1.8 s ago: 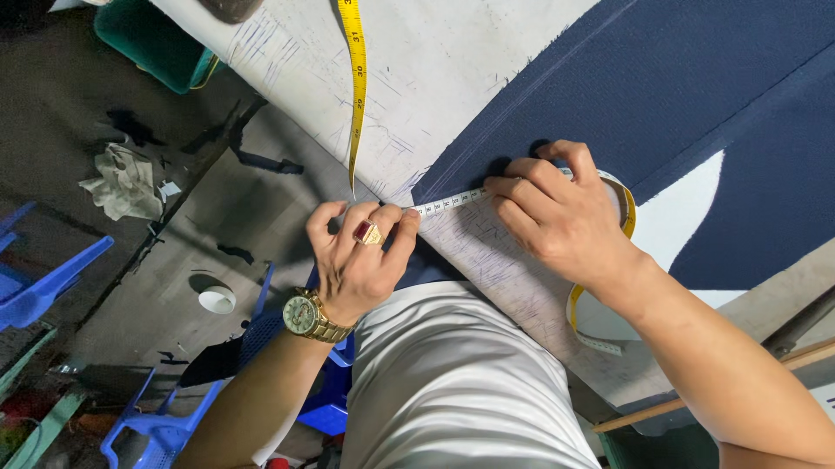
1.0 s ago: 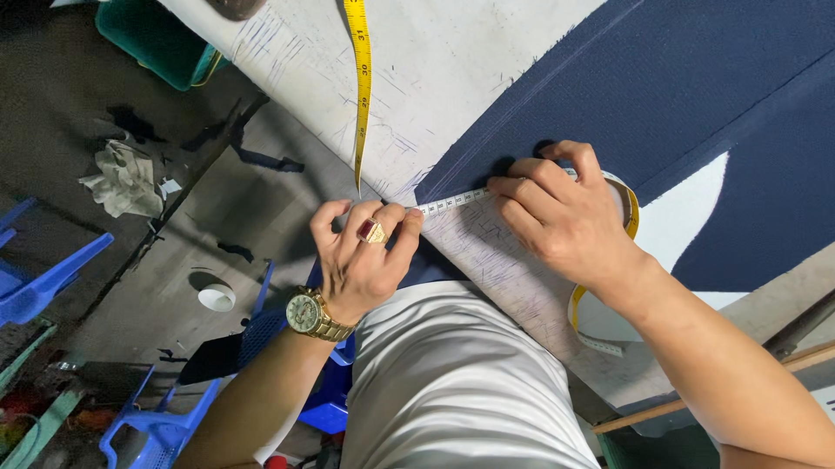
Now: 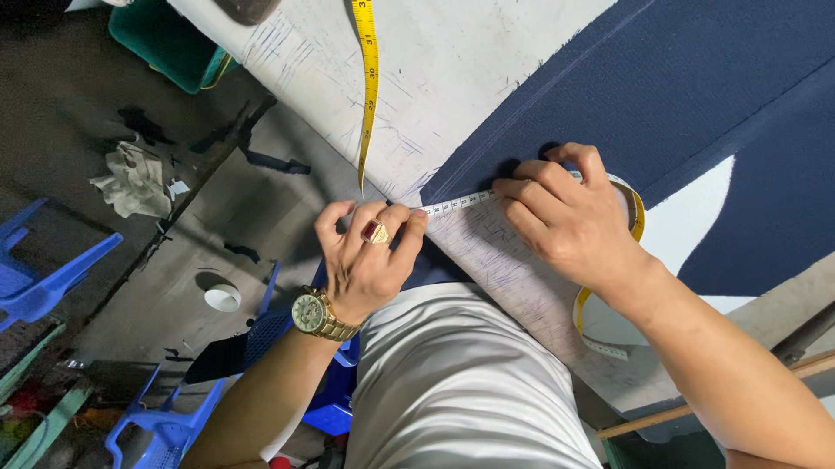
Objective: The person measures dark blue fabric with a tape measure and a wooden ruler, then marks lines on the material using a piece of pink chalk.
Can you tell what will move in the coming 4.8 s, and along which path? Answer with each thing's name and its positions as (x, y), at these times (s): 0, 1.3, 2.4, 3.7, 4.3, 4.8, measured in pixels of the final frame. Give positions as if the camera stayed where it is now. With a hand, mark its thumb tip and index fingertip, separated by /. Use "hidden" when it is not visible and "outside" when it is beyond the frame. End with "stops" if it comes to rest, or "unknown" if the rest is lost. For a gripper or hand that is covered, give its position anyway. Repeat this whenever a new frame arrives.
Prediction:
yellow and white tape measure: (437, 208) (437, 208) (436, 208) (433, 211) (379, 156) (370, 161)
left hand: (415, 217)/(419, 220) (415, 215)/(416, 221) (414, 213)/(420, 217) (410, 218)/(418, 217) (426, 218)/(439, 227) (423, 215)/(433, 222)
right hand: (499, 194)/(510, 208) (496, 192)/(508, 207) (497, 194)/(512, 208) (489, 206)/(504, 215) (519, 204)/(522, 232) (523, 213)/(524, 222)

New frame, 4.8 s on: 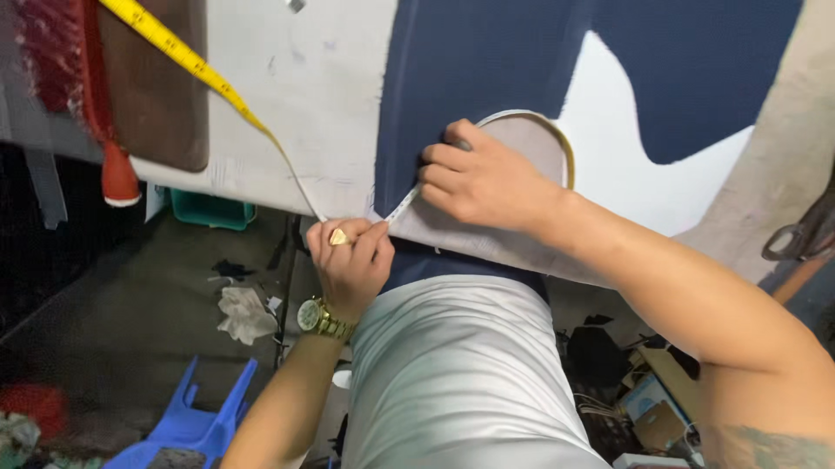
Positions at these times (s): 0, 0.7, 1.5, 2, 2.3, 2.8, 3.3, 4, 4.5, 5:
yellow and white tape measure: (313, 208) (345, 249) (220, 241) (215, 2) outside stops
left hand: (376, 224)/(385, 226) (358, 247)/(364, 239) (112, 239)/(165, 202) outside (268, 33)/outside (397, 140)/(403, 113) (408, 142)/(407, 112) (397, 133)/(401, 108) (372, 146)/(379, 124) (367, 145)/(376, 123)
right hand: (419, 183)/(436, 188) (442, 212)/(448, 219) (408, 355)/(404, 343) (659, 231)/(692, 220) (663, 223)/(692, 213) (665, 223)/(689, 218) (687, 244)/(720, 234) (710, 249)/(751, 233) (731, 231)/(741, 211) (785, 234)/(813, 218)

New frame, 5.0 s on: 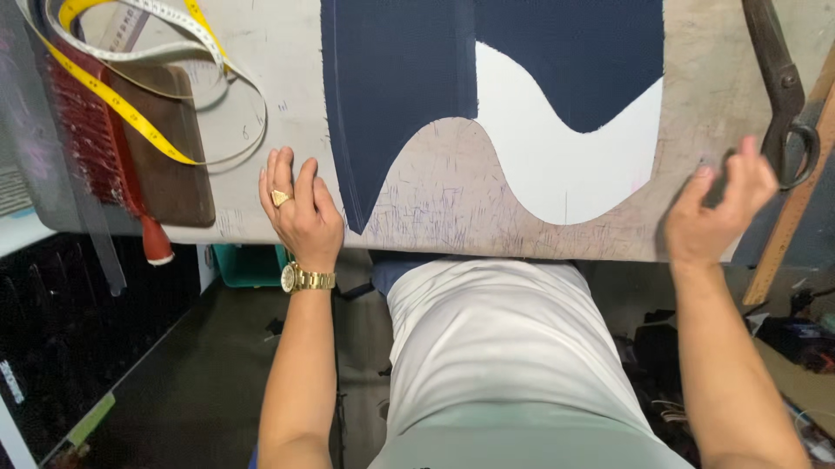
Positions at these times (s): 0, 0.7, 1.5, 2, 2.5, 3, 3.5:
left hand: (311, 179)/(314, 161) (314, 178)/(327, 168) (328, 178)/(347, 169) (320, 189)/(325, 168) (313, 179)/(314, 160) (302, 179)/(304, 160) (260, 196)/(266, 184)
right hand: (715, 168)/(734, 146) (638, 216)/(642, 205) (631, 225)/(649, 207) (695, 231)/(713, 212) (713, 189)/(720, 171) (677, 156)/(682, 137) (583, 116)/(584, 96)

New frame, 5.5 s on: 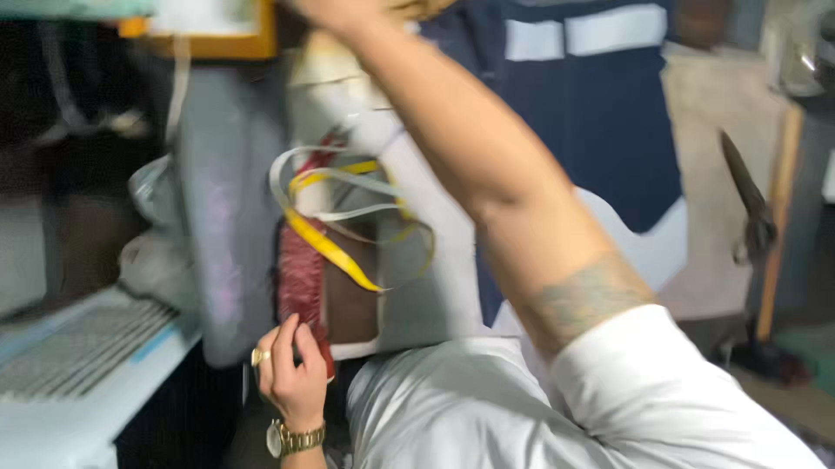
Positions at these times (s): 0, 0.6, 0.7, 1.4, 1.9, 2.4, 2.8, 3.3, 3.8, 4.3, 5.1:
wooden ruler: (779, 221) outside outside outside (572, 369) (545, 348) (559, 335) (760, 364) (716, 347) stops
pink chalk: hidden (830, 353) (820, 376) (740, 405) (601, 352) (596, 351) (593, 350) (748, 313) (740, 328) (527, 422) (493, 396)
clear plastic curved ruler: (301, 323) (301, 323) (301, 323) (301, 323) (301, 323) (301, 323) (301, 323) (301, 323) (265, 221) (400, 319) (493, 263)
left hand: (296, 326)/(295, 319) (586, 346)/(594, 343) (648, 365)/(664, 361) (769, 399)/(755, 371) (531, 406)/(522, 393) (515, 395)/(507, 383) (533, 394)/(525, 383) (633, 389)/(644, 368) (270, 342)/(256, 335) (445, 402)/(435, 393) (503, 272)/(490, 265)
right hand: outside/(273, 13) (825, 350)/(820, 348) (812, 373)/(816, 374) (744, 409)/(737, 403) (597, 354)/(598, 350) (525, 343)/(526, 330) (593, 358)/(583, 350) (745, 313)/(741, 313) (733, 327)/(730, 325) (529, 428)/(517, 420) (492, 404)/(485, 402)

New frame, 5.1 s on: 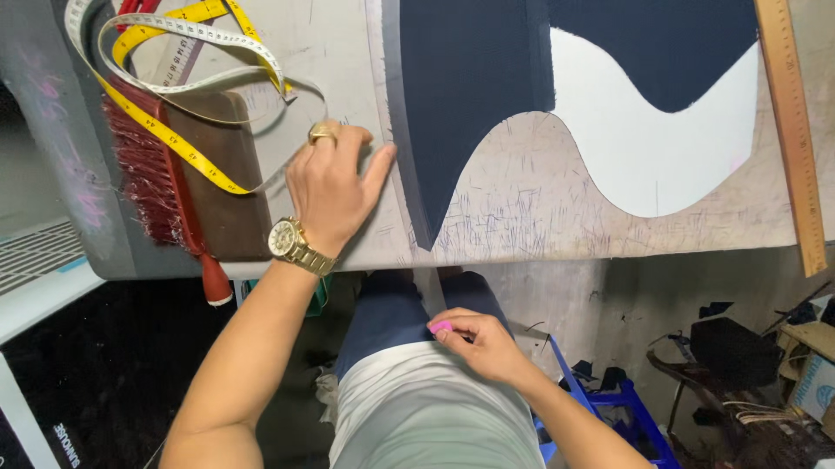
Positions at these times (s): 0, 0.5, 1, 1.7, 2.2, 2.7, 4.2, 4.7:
pink chalk: (441, 326) (437, 313) (448, 290) (440, 288) stops
clear plastic curved ruler: (398, 150) (407, 155) (413, 162) (412, 172) (412, 173) (411, 172) (409, 163) (412, 162)
left hand: (396, 155)/(376, 150) (405, 156)/(398, 110) (413, 156)/(401, 104) stops
right hand: (439, 335)/(432, 333) (434, 319)/(423, 317) (447, 291)/(444, 286) (439, 290)/(439, 289) (439, 288)/(436, 283) (436, 290)/(437, 288) (433, 285)/(430, 278) (439, 287)/(437, 283)

